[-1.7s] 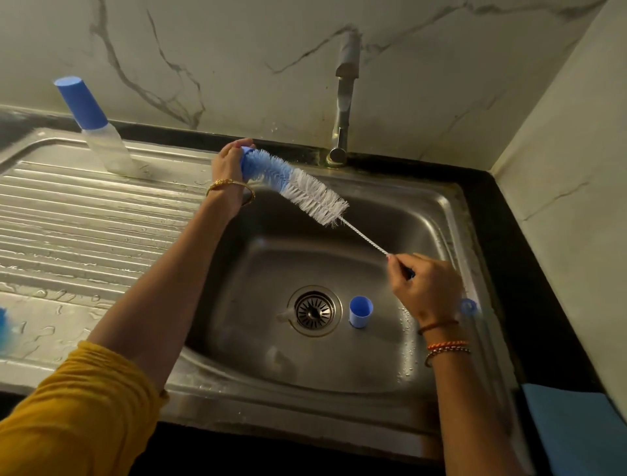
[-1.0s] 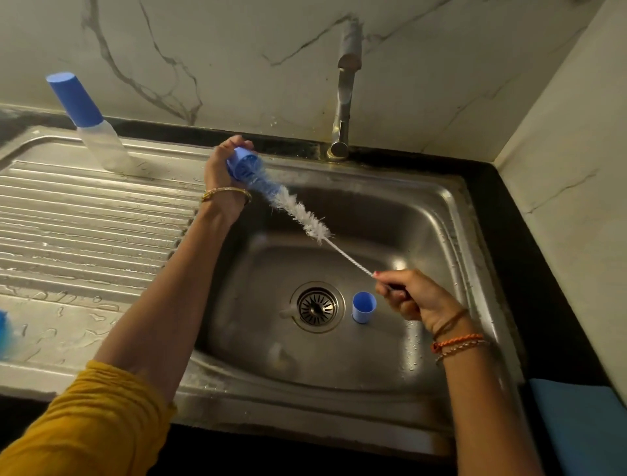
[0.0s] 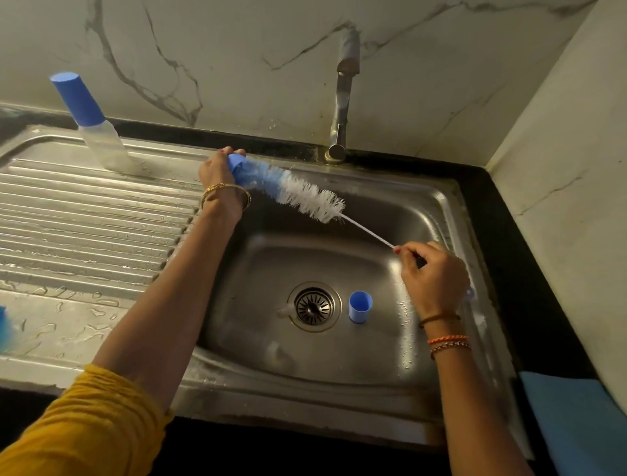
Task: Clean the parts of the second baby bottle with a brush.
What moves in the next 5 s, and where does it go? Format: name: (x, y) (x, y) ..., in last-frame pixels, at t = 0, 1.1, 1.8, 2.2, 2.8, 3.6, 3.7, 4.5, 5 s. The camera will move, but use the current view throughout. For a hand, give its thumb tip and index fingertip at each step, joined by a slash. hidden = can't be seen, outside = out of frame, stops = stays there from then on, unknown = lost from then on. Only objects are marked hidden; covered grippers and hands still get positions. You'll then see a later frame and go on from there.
blue and white bottle brush: (352, 221) (350, 233) (346, 236) (368, 238) (359, 263) (363, 254) (360, 246) (364, 219) (365, 224)
blue screw ring: (237, 166) (253, 167) (247, 172) (246, 188) (272, 284) (274, 288) stops
clear bottle nipple: (286, 311) (286, 311) (286, 311) (286, 311) (289, 294) (293, 273) (290, 246) (256, 155) (255, 148)
left hand: (230, 152)/(234, 150) (246, 149)/(252, 148) (237, 156)/(243, 157) (229, 169)/(244, 169) (284, 293)/(275, 286) (292, 267)/(293, 262) (293, 250)/(289, 242) (254, 150)/(252, 138) (252, 142)/(248, 132)
right hand: (401, 245)/(401, 250) (384, 259)/(387, 282) (387, 256)/(386, 258) (409, 261)/(406, 281) (395, 268)/(399, 288) (392, 265)/(399, 278) (392, 257)/(399, 270) (404, 244)/(407, 256) (406, 246)/(411, 257)

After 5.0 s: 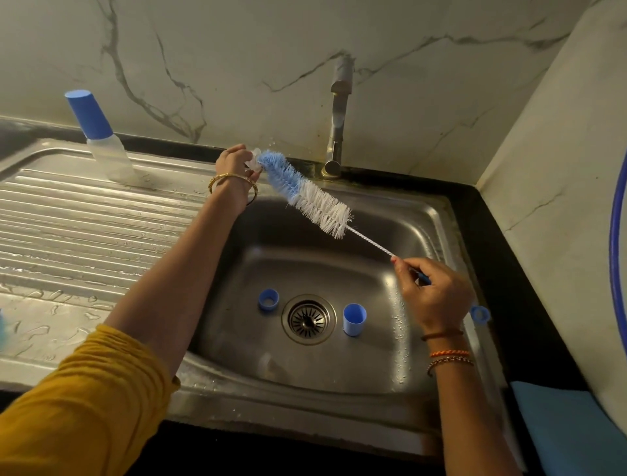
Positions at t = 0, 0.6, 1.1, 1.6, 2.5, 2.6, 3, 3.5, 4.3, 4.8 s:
blue and white bottle brush: (358, 234) (353, 234) (342, 238) (346, 221) (340, 239) (348, 238) (333, 243) (345, 237) (365, 245) (350, 265)
clear bottle nipple: (254, 160) (259, 157) (254, 123) (241, 156) (249, 172) (252, 176) (248, 159) (246, 158) hidden hidden
left hand: (251, 156)/(248, 147) (258, 160)/(260, 147) (272, 124)/(266, 108) (237, 152)/(239, 149) (246, 158)/(248, 164) (248, 167)/(245, 173) (242, 154)/(246, 145) (242, 150)/(247, 141) (273, 244)/(267, 244) (255, 310)/(245, 303)
right hand: (397, 256)/(402, 267) (391, 256)/(395, 269) (365, 269)/(375, 291) (397, 258)/(401, 267) (387, 271)/(389, 280) (407, 265)/(402, 271) (378, 274)/(379, 300) (382, 270)/(387, 293) (404, 270)/(402, 300) (393, 281)/(394, 308)

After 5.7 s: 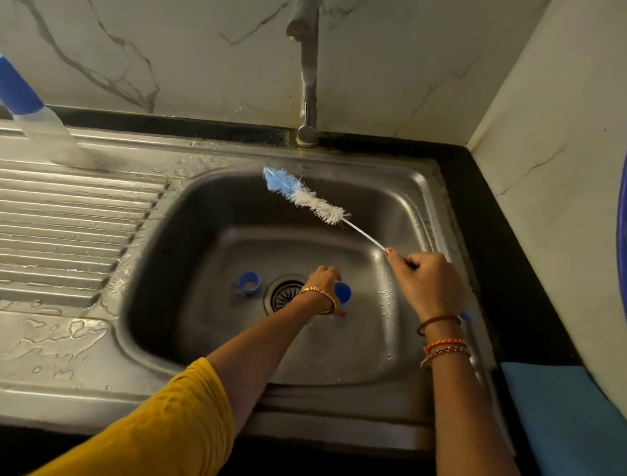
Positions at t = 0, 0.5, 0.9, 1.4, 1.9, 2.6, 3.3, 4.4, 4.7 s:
blue and white bottle brush: (354, 227) (341, 222) (349, 209) (334, 221) (315, 220) (314, 213) (316, 202) (316, 212) (313, 212)
blue bottle cap: (341, 292) (307, 239) (230, 176) (195, 163) (208, 161) (202, 160) (199, 151) (201, 156) (198, 163)
left hand: (345, 311)/(339, 278) (318, 247)/(311, 231) (239, 177)/(226, 168) (202, 157)/(198, 152) (205, 136)/(212, 145) (208, 141)/(203, 154) (204, 133)/(200, 144) (207, 128)/(225, 136) (198, 144)/(200, 147)
right hand: (391, 248)/(409, 282) (379, 242)/(395, 275) (387, 241)/(402, 277) (376, 249)/(389, 271) (351, 247)/(369, 284) (373, 245)/(385, 254) (378, 241)/(385, 243) (377, 243)/(371, 271) (363, 250)/(372, 258)

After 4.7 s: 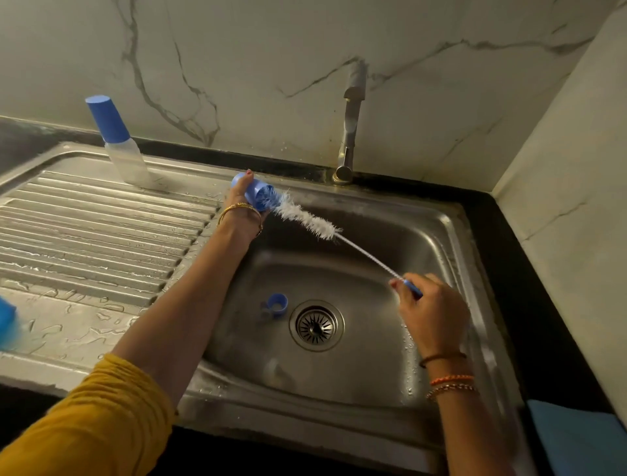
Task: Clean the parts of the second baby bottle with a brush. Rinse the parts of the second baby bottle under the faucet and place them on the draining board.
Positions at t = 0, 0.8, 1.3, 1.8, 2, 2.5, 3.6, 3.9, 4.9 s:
blue and white bottle brush: (347, 241) (373, 244) (426, 251) (492, 248) (500, 252) (502, 258) stops
blue bottle cap: (255, 191) (232, 186) (331, 274) (363, 330) (366, 346) (363, 354) (321, 319) stops
clear open baby bottle: (277, 375) (277, 375) (277, 375) hidden hidden hidden (252, 353) (289, 329) (311, 226)
left hand: (253, 175)/(255, 178) (222, 175)/(228, 179) (333, 263)/(321, 272) (374, 326)/(350, 328) (379, 339)/(356, 331) (370, 332)/(351, 332) (261, 349)/(256, 343) (280, 355)/(290, 320) (327, 240)/(309, 213)
right hand: (393, 279)/(401, 287) (400, 284)/(409, 312) (450, 304)/(442, 303) (514, 298)/(502, 301) (522, 297)/(525, 285) (510, 284)/(518, 273) (311, 330)/(310, 326) (326, 317)/(322, 315) (343, 162)/(330, 177)

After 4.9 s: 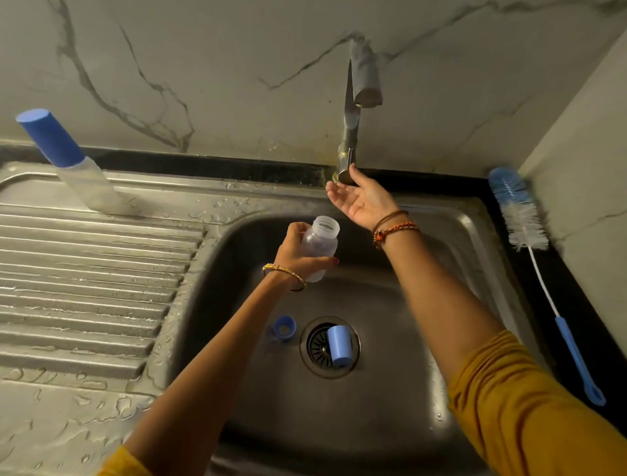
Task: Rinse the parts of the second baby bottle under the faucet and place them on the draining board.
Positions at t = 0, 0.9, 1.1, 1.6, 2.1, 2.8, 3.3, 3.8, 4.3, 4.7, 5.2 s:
clear open baby bottle: (317, 249) (324, 247) (320, 248) (324, 252) (346, 242) (333, 228) (335, 233) (343, 228) (339, 220) (339, 232) (345, 224)
left hand: (335, 259)/(312, 229) (341, 255)/(317, 230) (339, 256)/(313, 233) (341, 257)/(316, 235) (349, 228)/(341, 217) (323, 225)/(346, 234) (314, 226)/(337, 239) (303, 238)/(328, 250) (307, 247)/(329, 254) (308, 251)/(330, 258) (323, 208)/(334, 208)
right hand: (347, 167)/(332, 183) (341, 164)/(338, 167) (340, 164)/(339, 168) (345, 162)/(338, 171) (355, 218)/(342, 227) (322, 189)/(323, 194) (320, 213)/(329, 203) (324, 202)/(346, 197) (325, 197)/(348, 189) (324, 201)/(346, 188) (365, 185)/(358, 195)

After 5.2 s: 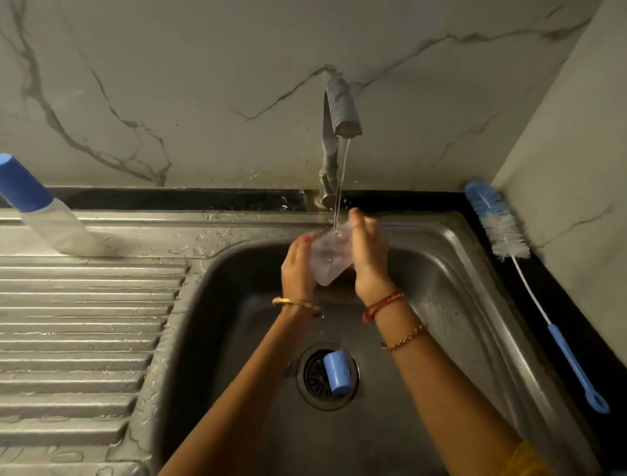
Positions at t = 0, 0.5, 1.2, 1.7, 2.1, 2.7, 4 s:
clear open baby bottle: (333, 253) (334, 236) (328, 252) (332, 252) (335, 259) (347, 264) (333, 263)
left hand: (309, 237)/(320, 236) (308, 210)/(323, 218) (305, 247)/(323, 263) (291, 268)/(310, 275) (291, 279)/(312, 285) (359, 252)/(356, 224) (296, 278)/(316, 286)
right hand: (349, 212)/(343, 221) (349, 218)/(347, 219) (309, 243)/(324, 219) (310, 240)/(332, 223) (308, 246)/(327, 234) (348, 249)/(334, 253) (316, 245)/(331, 233)

